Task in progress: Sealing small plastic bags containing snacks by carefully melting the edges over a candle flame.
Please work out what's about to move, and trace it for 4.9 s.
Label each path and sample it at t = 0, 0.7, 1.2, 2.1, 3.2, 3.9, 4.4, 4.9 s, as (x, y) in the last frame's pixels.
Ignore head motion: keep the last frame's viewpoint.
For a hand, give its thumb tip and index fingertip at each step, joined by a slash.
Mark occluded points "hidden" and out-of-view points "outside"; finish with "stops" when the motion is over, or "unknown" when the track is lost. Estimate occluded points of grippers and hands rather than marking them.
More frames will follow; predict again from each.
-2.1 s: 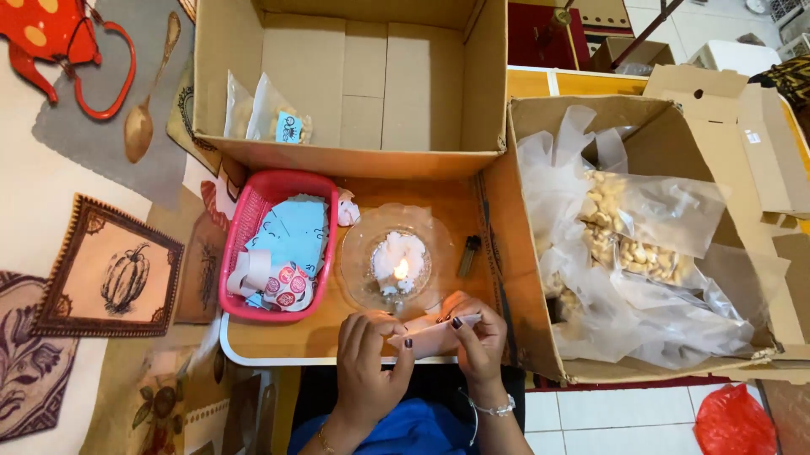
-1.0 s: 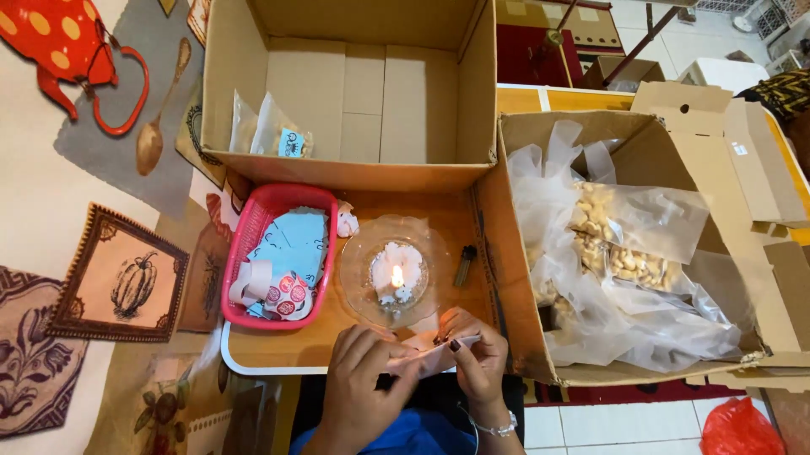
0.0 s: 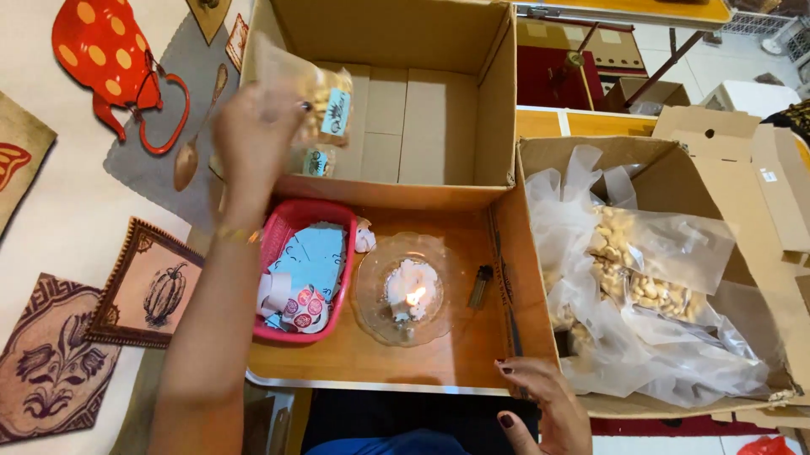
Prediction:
clear snack bag with blue label: (310, 99) (336, 156) (341, 150) stops
clear plastic bag of nuts: (656, 245) (656, 245) (698, 250) (459, 392) (365, 434) (376, 430) stops
left hand: (288, 115)/(287, 109) (331, 153)/(303, 159) (322, 129)/(314, 107) outside/(478, 395) outside/(380, 422) outside/(385, 418) outside/(385, 417) outside/(383, 429)
right hand: (504, 406)/(505, 371) (653, 284)/(690, 253) (671, 261)/(724, 224) (513, 426)/(516, 426) (336, 274)/(333, 259) (337, 278)/(326, 266) (318, 278)/(318, 277) (347, 320)/(343, 313)

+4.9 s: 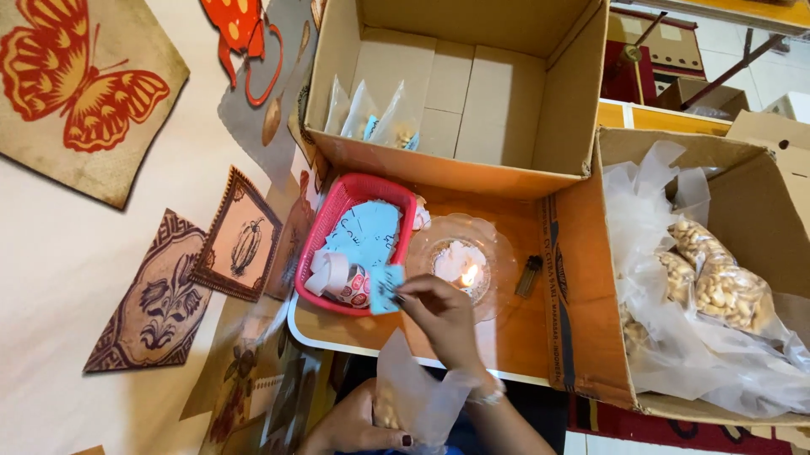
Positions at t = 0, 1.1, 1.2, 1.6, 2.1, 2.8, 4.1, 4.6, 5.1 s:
clear plastic bag of nuts: (415, 398) (485, 406) (485, 405) (480, 401) (482, 405) (480, 392) (490, 389) (492, 402) (494, 402)
blue Queen paper label: (386, 288) (558, 381) (561, 381) (551, 391) (531, 406) (553, 352) (495, 387) (482, 411) (488, 408)
left hand: (408, 438)/(423, 404) (449, 424)/(468, 372) (448, 423)/(466, 370) (447, 421)/(465, 364) (450, 423)/(462, 367) (455, 435)/(470, 361) outside/(475, 352) (456, 428)/(454, 395) (472, 391)/(483, 377)
right hand: (401, 295)/(398, 288) (573, 386)/(584, 358) (576, 387)/(589, 358) (564, 396)/(574, 364) (533, 405)/(519, 384) (574, 360)/(575, 349) (530, 422)/(507, 395) (529, 427)/(506, 411) (523, 443)/(492, 408)

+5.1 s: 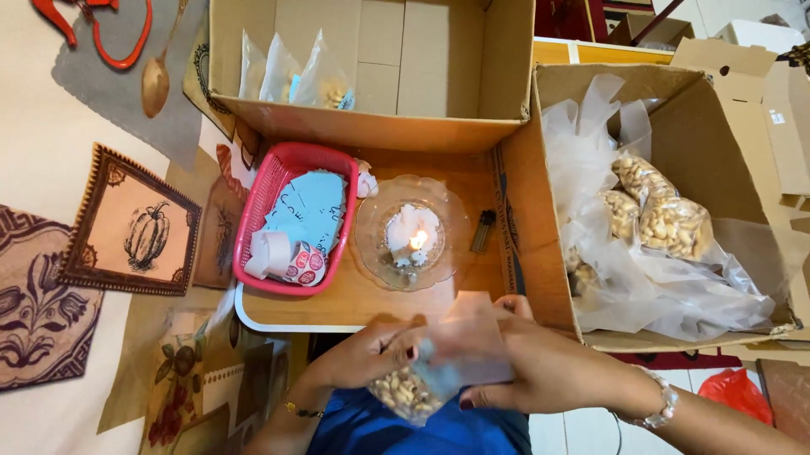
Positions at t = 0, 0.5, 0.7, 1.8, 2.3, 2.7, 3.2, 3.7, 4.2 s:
clear plastic bag of nuts: (439, 361) (436, 345) (435, 340) (431, 360) (435, 343) (439, 342) (444, 322) (434, 312) (437, 314)
blue Queen paper label: (433, 368) (428, 349) (419, 354) (407, 385) hidden hidden hidden hidden hidden
left hand: (418, 353)/(433, 338) (411, 332)/(421, 329) (413, 372)/(426, 313) (423, 350)/(432, 341) (423, 344)/(446, 326) (419, 344)/(429, 333) (410, 327)/(416, 318) (398, 322)/(405, 302) (391, 317)/(392, 314)
right hand: (464, 398)/(432, 368) (466, 354)/(448, 355) (460, 349)/(451, 356) (470, 364)/(445, 368) (464, 364)/(475, 361) (473, 348)/(464, 337) (466, 359)/(466, 328) (469, 305)/(462, 296) (476, 310)/(484, 311)

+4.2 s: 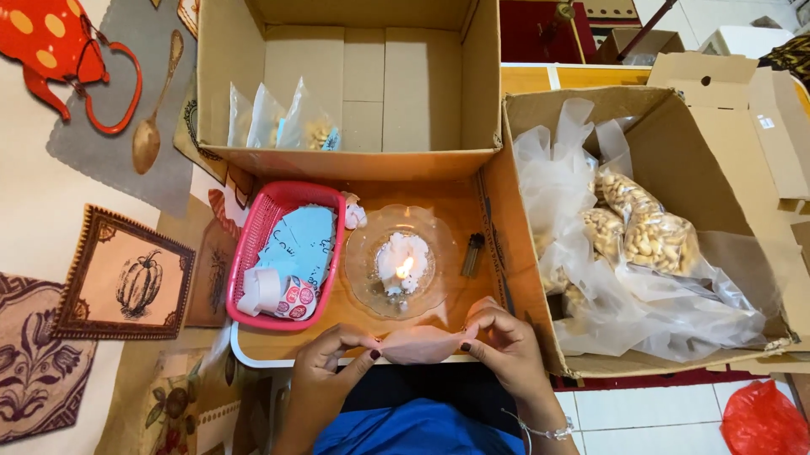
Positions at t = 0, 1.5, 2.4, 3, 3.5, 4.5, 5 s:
clear plastic bag of nuts: (421, 345) (411, 354) (410, 332) (407, 329) (396, 332) (390, 334) (404, 328)
blue Queen paper label: hidden hidden (416, 368) (415, 365) (405, 366) (398, 368) (407, 361)
left hand: (377, 350)/(377, 347) (364, 349)/(358, 358) (369, 298)/(366, 302) (363, 300)/(361, 304) (349, 307)/(342, 316) (344, 312)/(338, 320) (363, 300)/(358, 305)
right hand: (460, 338)/(469, 339) (460, 321)/(457, 325) (446, 283)/(449, 276) (441, 275)/(455, 265) (427, 276)/(441, 266) (423, 278)/(438, 269) (444, 274)/(460, 267)

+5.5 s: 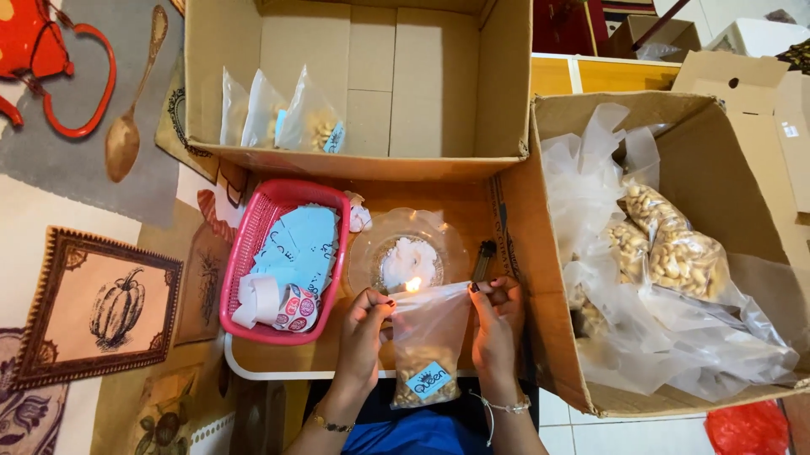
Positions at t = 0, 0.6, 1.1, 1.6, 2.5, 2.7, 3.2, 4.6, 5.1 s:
clear plastic bag of nuts: (428, 345) (423, 347) (403, 351) (389, 354) (416, 379) (416, 385) (412, 381) (421, 353) (429, 357)
blue Queen paper label: (429, 379) (428, 382) (410, 387) (397, 392) (403, 403) (397, 409) (392, 404) (415, 389) (424, 393)
left hand: (389, 305)/(386, 313) (381, 307)/(376, 316) (354, 320)/(348, 329) (336, 333)/(330, 339) (378, 367)/(375, 369) (380, 367)/(378, 369) (376, 362)/(374, 363) (393, 300)/(393, 298) (407, 305)/(404, 314)
right hand: (478, 288)/(493, 285) (468, 288)/(483, 283) (440, 292)/(457, 284) (423, 294)/(439, 286) (475, 341)/(467, 340) (480, 362)/(457, 326) (461, 347)/(457, 351) (466, 307)/(463, 308) (481, 316)/(475, 326)

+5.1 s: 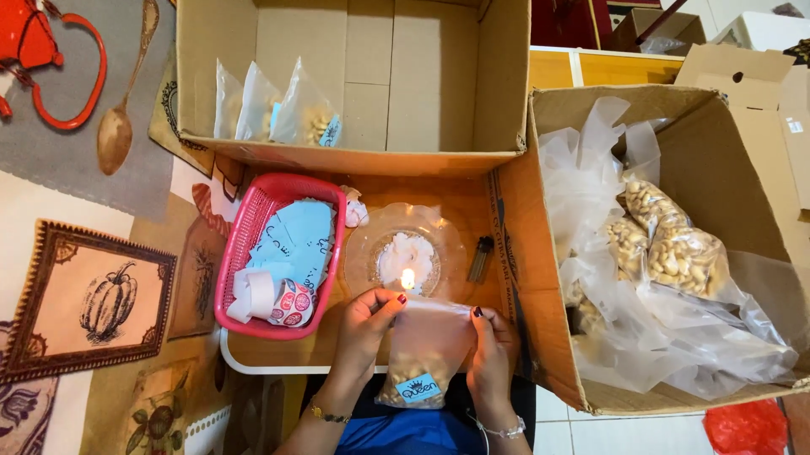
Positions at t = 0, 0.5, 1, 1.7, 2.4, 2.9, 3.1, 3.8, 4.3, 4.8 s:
left hand: (402, 300)/(399, 309) (384, 298)/(382, 299) (392, 293)/(391, 299) (399, 295)/(396, 301) (398, 312)/(391, 313) (385, 354)/(365, 358) (380, 350)/(364, 354) (385, 356)/(378, 350) stops
right hand: (476, 312)/(470, 322) (460, 303)/(455, 305) (467, 303)/(463, 304) (473, 306)/(467, 315) (477, 320)/(469, 332) (485, 348)/(475, 359) (476, 342)/(473, 342) (476, 350)/(479, 345) (473, 350)/(474, 342) (477, 355)/(476, 359)

